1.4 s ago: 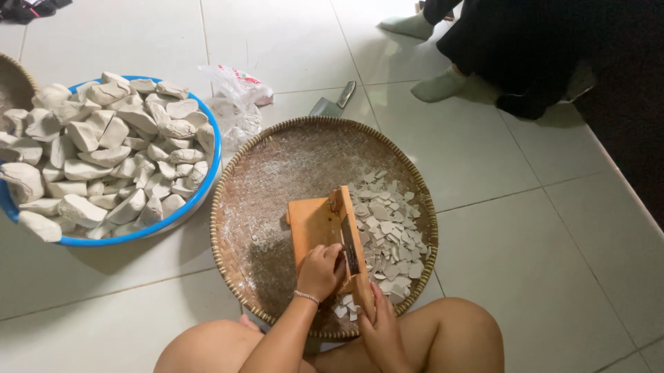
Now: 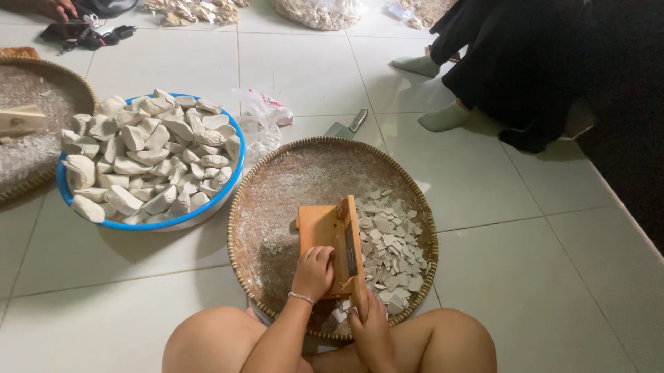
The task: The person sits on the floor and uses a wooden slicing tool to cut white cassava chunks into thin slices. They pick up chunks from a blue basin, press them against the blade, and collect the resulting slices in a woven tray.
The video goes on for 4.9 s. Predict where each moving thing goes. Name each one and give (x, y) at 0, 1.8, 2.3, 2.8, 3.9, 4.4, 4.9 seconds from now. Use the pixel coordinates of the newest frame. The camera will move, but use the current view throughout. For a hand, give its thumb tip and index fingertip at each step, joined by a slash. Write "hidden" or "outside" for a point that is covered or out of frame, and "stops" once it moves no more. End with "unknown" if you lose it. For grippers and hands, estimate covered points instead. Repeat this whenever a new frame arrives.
white cassava chunk: hidden hidden hidden (169, 144) (324, 250) (338, 258) (338, 258)
left hand: (330, 261)/(333, 250) (128, 170)/(132, 157) (150, 146)/(150, 154) (174, 157)/(162, 145) (321, 261)/(319, 245) (331, 268)/(335, 249) (332, 266)/(334, 249)

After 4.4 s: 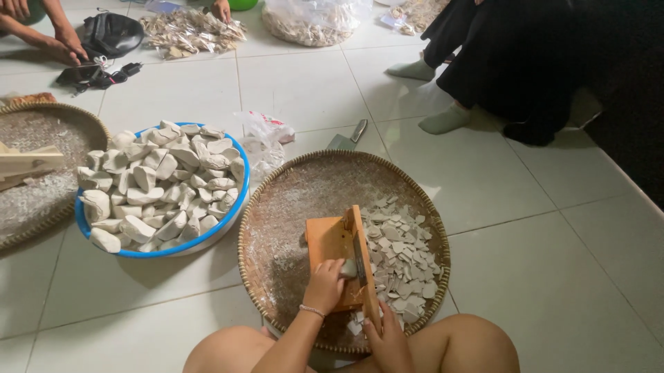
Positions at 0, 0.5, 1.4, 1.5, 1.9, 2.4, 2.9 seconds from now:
right hand: (368, 319)/(380, 301) (379, 318)/(388, 300) (362, 238)/(371, 218) (360, 237)/(370, 218) (360, 243)/(370, 228) (384, 314)/(393, 298) (382, 314)/(393, 287)

